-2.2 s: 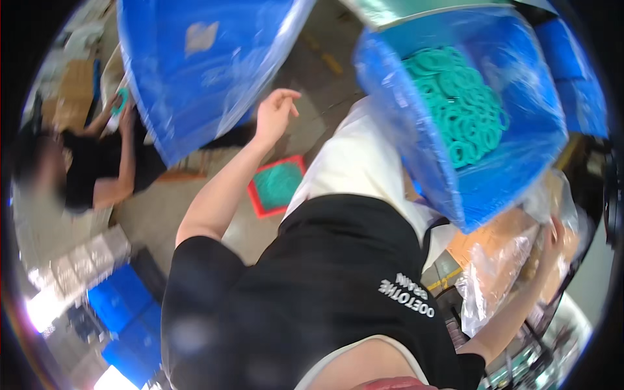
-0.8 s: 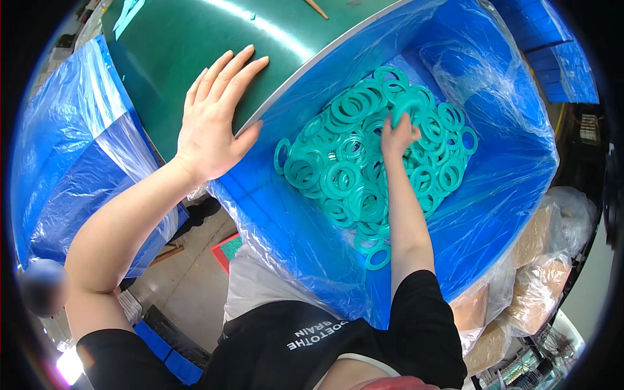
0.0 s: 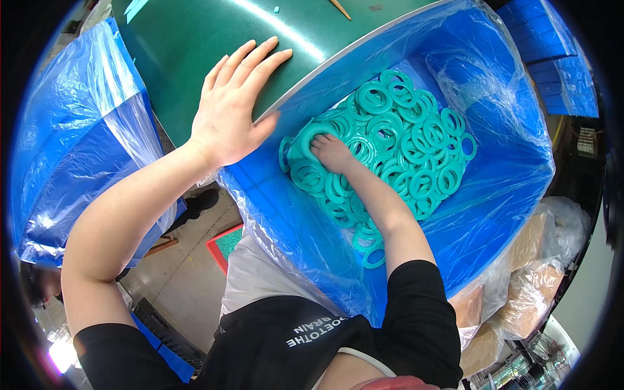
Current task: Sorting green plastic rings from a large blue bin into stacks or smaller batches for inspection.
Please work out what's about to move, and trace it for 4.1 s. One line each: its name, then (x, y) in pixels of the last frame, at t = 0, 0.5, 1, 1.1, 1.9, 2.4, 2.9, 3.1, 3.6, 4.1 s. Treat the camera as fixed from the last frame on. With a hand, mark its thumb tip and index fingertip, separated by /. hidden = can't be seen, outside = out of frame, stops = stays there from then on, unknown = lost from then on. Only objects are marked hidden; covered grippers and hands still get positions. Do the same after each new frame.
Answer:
bunch of green plastic rings: (318, 141) (338, 144) (377, 177) (395, 206) (364, 339) (345, 343) (343, 341) (343, 340) (383, 352) (337, 359)
left hand: (263, 108)/(287, 53) (267, 107)/(291, 55) (278, 97)/(294, 49) (278, 99)/(294, 54) (332, 349)/(342, 342) (329, 339)/(330, 340) (325, 321)/(325, 319) (323, 315)/(322, 311) (336, 326)/(339, 330) (338, 349)/(345, 352)
right hand: (320, 154)/(315, 148) (334, 155)/(335, 152) (385, 198)/(385, 188) (399, 231)/(398, 216) (374, 343)/(385, 329) (348, 350)/(358, 334) (340, 354)/(355, 332) (348, 353)/(361, 330) (399, 368)/(394, 351) (357, 367)/(342, 352)

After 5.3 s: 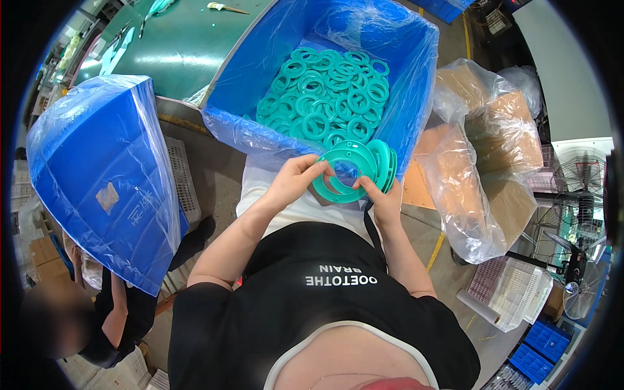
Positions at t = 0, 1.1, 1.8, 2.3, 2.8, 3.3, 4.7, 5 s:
bunch of green plastic rings: (355, 171) (354, 179) (343, 180) (477, 155) (377, 167) (388, 172) (376, 166) (424, 158)
green plastic ring: hidden hidden hidden hidden hidden (339, 181) (355, 160) (490, 130)
left hand: (325, 165)/(329, 173) (310, 157)/(318, 161) (314, 155)/(312, 157) (315, 152)/(319, 165) (325, 160)/(330, 170) (318, 163)/(325, 173) (320, 159)/(326, 165) (322, 164)/(328, 171)
right hand: (363, 178)/(364, 171) (372, 179)/(362, 169) (359, 183)/(356, 172) (493, 165)/(491, 158) (371, 199)/(373, 180) (368, 205)/(375, 185) (377, 176)/(380, 170) (459, 162)/(441, 155)

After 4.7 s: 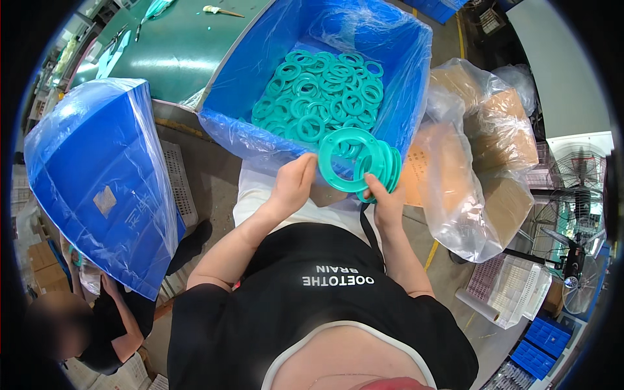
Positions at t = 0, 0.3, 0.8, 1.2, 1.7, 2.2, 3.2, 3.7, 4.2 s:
bunch of green plastic rings: (371, 166) (418, 157) (365, 166) (374, 168) (368, 174) (360, 179) (453, 161) (369, 178) (361, 176)
green plastic ring: (349, 160) (483, 127) hidden hidden hidden hidden hidden hidden hidden
green plastic ring: hidden hidden hidden (348, 164) (341, 198) (343, 217) (491, 158) hidden hidden
left hand: (315, 160)/(321, 166) (316, 165)/(323, 172) (333, 170)/(342, 179) (342, 184)/(349, 187) (337, 174)/(346, 182) (344, 200)/(338, 198) (321, 159)/(324, 166) (336, 165)/(342, 180) (332, 165)/(342, 176)
right hand: (372, 175)/(374, 170) (453, 159)/(435, 154) (389, 168)/(370, 165) (378, 174)/(371, 168) (363, 185)/(362, 181) (353, 201)/(354, 198) (475, 185)/(459, 168) (366, 203)/(360, 194) (358, 202)/(365, 192)

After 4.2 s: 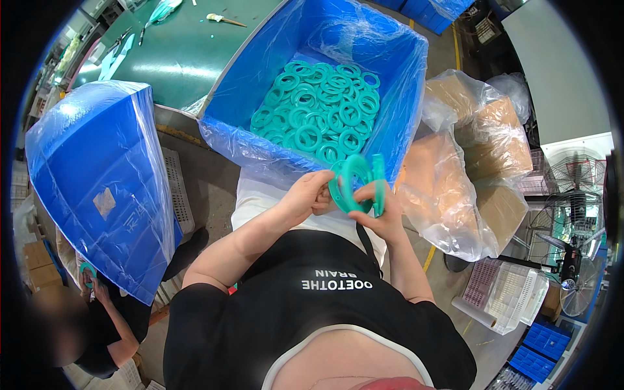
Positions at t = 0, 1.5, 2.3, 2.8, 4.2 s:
bunch of green plastic rings: (358, 184) (372, 177) (444, 169) (376, 178) (367, 171)
green plastic ring: hidden (349, 194) (499, 155) hidden hidden
left hand: (330, 174)/(340, 185) (335, 184)/(334, 186) (317, 168)/(323, 176) (337, 179)/(343, 182) (342, 175)/(348, 174)
right hand: (355, 209)/(362, 200) (370, 188)/(368, 189) (468, 180)/(458, 166) (410, 176)/(383, 185) (380, 177)/(368, 177)

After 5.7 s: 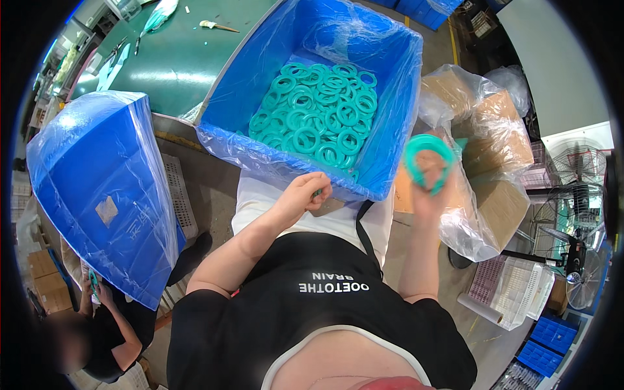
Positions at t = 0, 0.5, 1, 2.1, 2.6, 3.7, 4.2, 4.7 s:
bunch of green plastic rings: (429, 162) (396, 166) (379, 172) (457, 163) (382, 165) (432, 143) hidden hidden
green plastic ring: hidden hidden (362, 171) (484, 144) hidden hidden hidden hidden
left hand: (324, 182)/(320, 192) (343, 181)/(350, 188) (332, 179)/(336, 181) (327, 163)/(336, 172) (349, 177)/(361, 186) (232, 173)/(240, 188) (215, 244)/(213, 243) (216, 87)/(215, 58)
right hand: (449, 167)/(439, 164) (432, 169)/(410, 171) (385, 171)/(375, 176) (485, 171)/(475, 159) (417, 161)/(393, 168) (460, 144)/(443, 151) (462, 139)/(470, 129) (317, 131)/(316, 125)

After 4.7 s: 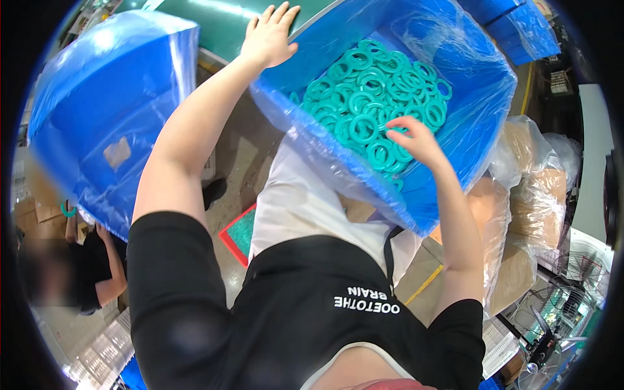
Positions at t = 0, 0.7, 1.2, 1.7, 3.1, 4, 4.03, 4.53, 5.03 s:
bunch of green plastic rings: hidden (348, 129) (330, 131) (320, 132) (339, 106) (365, 124) (373, 119) (426, 162) (403, 231)
right hand: (390, 135)/(390, 127) (357, 126)/(358, 117) (334, 132)/(340, 116) (322, 134)/(326, 116) (340, 108)/(350, 86) (369, 118)/(370, 107) (375, 117)/(377, 105) (426, 155)/(423, 148) (397, 221)/(403, 209)

